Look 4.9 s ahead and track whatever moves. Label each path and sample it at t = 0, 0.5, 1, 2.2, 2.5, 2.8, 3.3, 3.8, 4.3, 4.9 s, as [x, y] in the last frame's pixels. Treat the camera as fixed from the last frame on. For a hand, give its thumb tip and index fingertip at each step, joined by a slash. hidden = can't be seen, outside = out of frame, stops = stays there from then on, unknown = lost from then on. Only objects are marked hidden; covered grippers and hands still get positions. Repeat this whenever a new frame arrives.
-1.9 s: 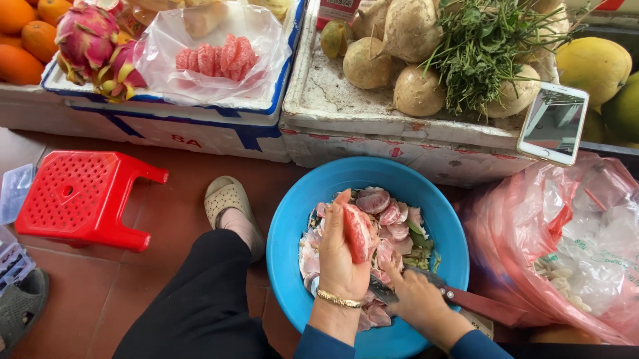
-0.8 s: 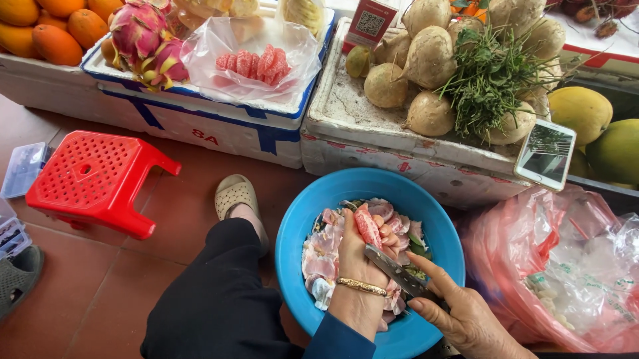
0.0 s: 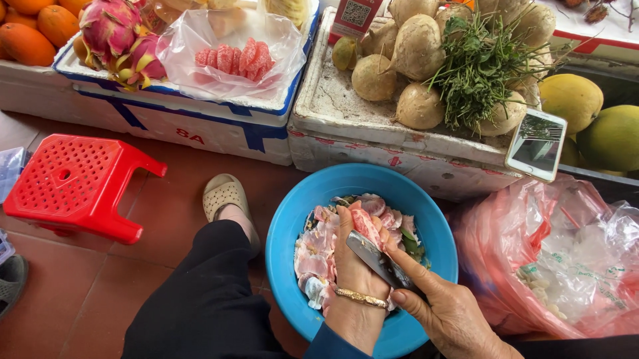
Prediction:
peeled red pomelo segment: [366, 227] [379, 239] [362, 224] [380, 228] [390, 245] [373, 233] [368, 235] [364, 233] [372, 232] [361, 233]
long dark-handled knife: [389, 269] [468, 224] [401, 276] [393, 268] [477, 241] [442, 244] [391, 258] [386, 258] [409, 257] [389, 261]
left hand: [337, 207]/[359, 207] [356, 204]/[376, 209] [335, 201]/[357, 196] [356, 211]/[373, 207] [373, 209]/[391, 203] [352, 203]/[373, 194] [344, 210]/[360, 197] [345, 221]/[350, 202] [339, 209]/[354, 194] [337, 210]/[348, 199]
right hand: [395, 296]/[392, 247] [466, 256]/[460, 214] [409, 303]/[407, 243] [401, 298]/[402, 249] [474, 248]/[465, 212] [454, 268]/[437, 225] [393, 284]/[390, 235] [385, 281]/[382, 235] [421, 275]/[403, 234] [397, 286]/[382, 234]

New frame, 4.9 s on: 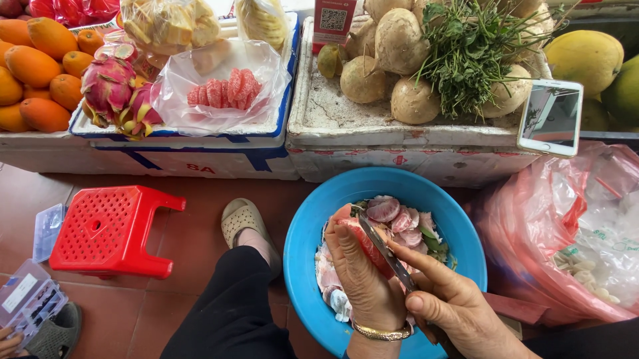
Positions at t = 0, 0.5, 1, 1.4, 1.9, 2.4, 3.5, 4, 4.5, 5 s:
peeled red pomelo segment: [367, 246] [366, 246] [364, 243] [369, 242] [369, 247] [384, 260] [384, 251] [382, 252] [381, 256] [394, 265]
long dark-handled knife: [400, 272] [464, 254] [399, 280] [399, 280] [400, 280] [405, 271] [494, 216] [413, 278] stops
left hand: [338, 229]/[351, 211] [330, 227]/[357, 201] [329, 228]/[360, 218] [335, 228]/[366, 224] [342, 235]/[366, 232] [357, 234]/[368, 229] [358, 225]/[379, 227] [357, 231]/[379, 231] [355, 233]/[379, 236] [368, 237]/[389, 240]
right hand: [411, 299]/[391, 243] [469, 253]/[445, 214] [410, 310]/[397, 243] [409, 303]/[391, 243] [407, 297]/[385, 239] [411, 297]/[404, 246] [493, 238]/[482, 191] [426, 306]/[402, 244] [420, 305]/[396, 243] [417, 304]/[402, 237]

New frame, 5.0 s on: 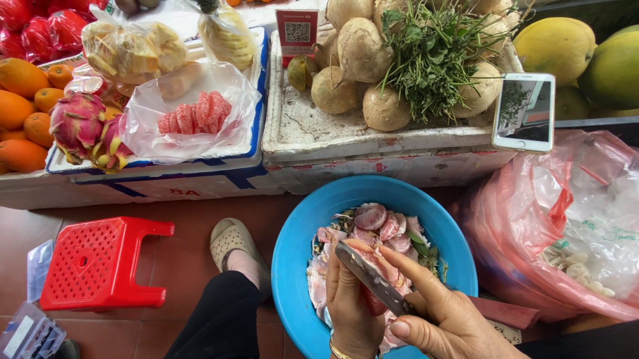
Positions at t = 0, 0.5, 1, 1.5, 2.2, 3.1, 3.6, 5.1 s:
peeled red pomelo segment: [373, 281] [369, 282] [374, 278] [367, 280] [378, 287] [373, 288] [372, 286] [373, 300]
long dark-handled knife: [390, 297] [389, 295] [416, 287] [397, 295] [404, 285] [404, 298] [401, 306] [394, 304]
left hand: [344, 254]/[368, 255] [372, 263]/[380, 260] [351, 247]/[378, 259] [358, 254]/[376, 261] [368, 259]/[386, 263] [357, 259]/[380, 240] [359, 259]/[384, 263] [381, 285]/[389, 274]
right hand: [394, 326]/[380, 251] [399, 329]/[386, 272] [436, 303]/[395, 267] [414, 327]/[384, 260] [416, 318]/[393, 248] [416, 331]/[387, 263] [411, 337]/[381, 262] [401, 336]/[381, 264]

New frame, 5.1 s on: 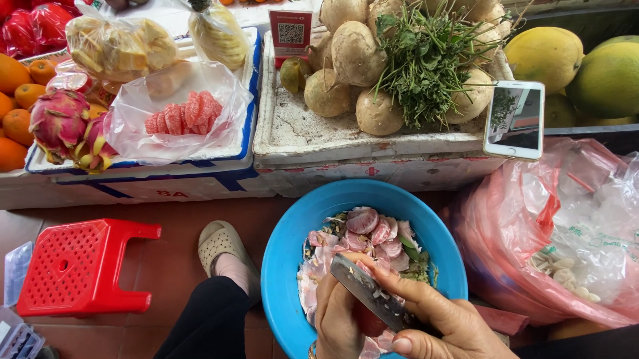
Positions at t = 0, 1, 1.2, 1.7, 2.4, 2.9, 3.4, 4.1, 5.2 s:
peeled red pomelo segment: [369, 307] [379, 298] [371, 297] [378, 300] [348, 268] [360, 271] [339, 271] [321, 251] [188, 90]
long dark-handled knife: [389, 310] [411, 294] [394, 299] [401, 285] [396, 322] stops
left hand: [378, 292]/[386, 280] [372, 267]/[383, 279] [367, 256]/[378, 275] [376, 261]/[395, 269] [329, 247]/[341, 245] [341, 254]/[352, 253] [321, 254]/[332, 248] [283, 242]/[308, 238] unknown
right hand: [397, 343]/[377, 270] [433, 316]/[392, 268] [412, 331]/[380, 266] [412, 314]/[401, 265] [386, 265]/[385, 259] [369, 250]/[367, 255] [408, 234]/[400, 243] [348, 245]/[340, 221] [177, 86]/[178, 81]

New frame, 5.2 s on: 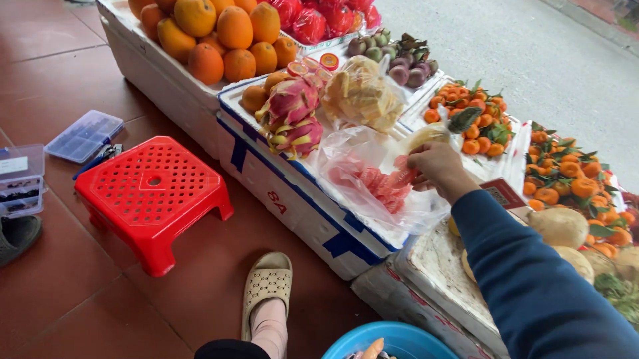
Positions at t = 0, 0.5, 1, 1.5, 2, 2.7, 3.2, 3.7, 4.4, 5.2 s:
peeled red pomelo segment: [404, 170] [394, 177] [399, 187] stops
right hand: [409, 165]/[408, 160] [395, 163]/[391, 165] [434, 173]/[436, 170] outside outside outside outside outside outside outside

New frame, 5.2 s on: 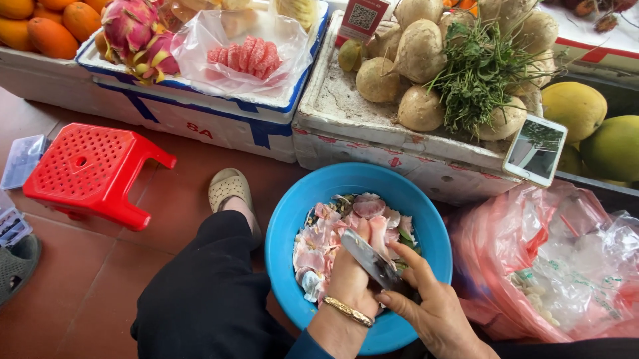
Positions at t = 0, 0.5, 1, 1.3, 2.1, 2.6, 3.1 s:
long dark-handled knife: [387, 276] [387, 280] [393, 278] [392, 268] [427, 281] [400, 267] [422, 271]
pale pink pomelo segment with membrane: [377, 235] [369, 233] [375, 232] [382, 233] [389, 260] [382, 269] [390, 277]
left hand: [377, 214]/[366, 245] [358, 214]/[368, 223] [379, 218]/[366, 247] [376, 218]/[374, 246] [394, 228]/[383, 264] [386, 230]/[388, 247] [388, 247]/[393, 242]
right hand: [381, 294]/[393, 243] [389, 305]/[395, 249] [387, 296]/[395, 245] [389, 290]/[403, 234] [427, 273]/[413, 236] [402, 288]/[400, 239] [429, 275]/[397, 255]

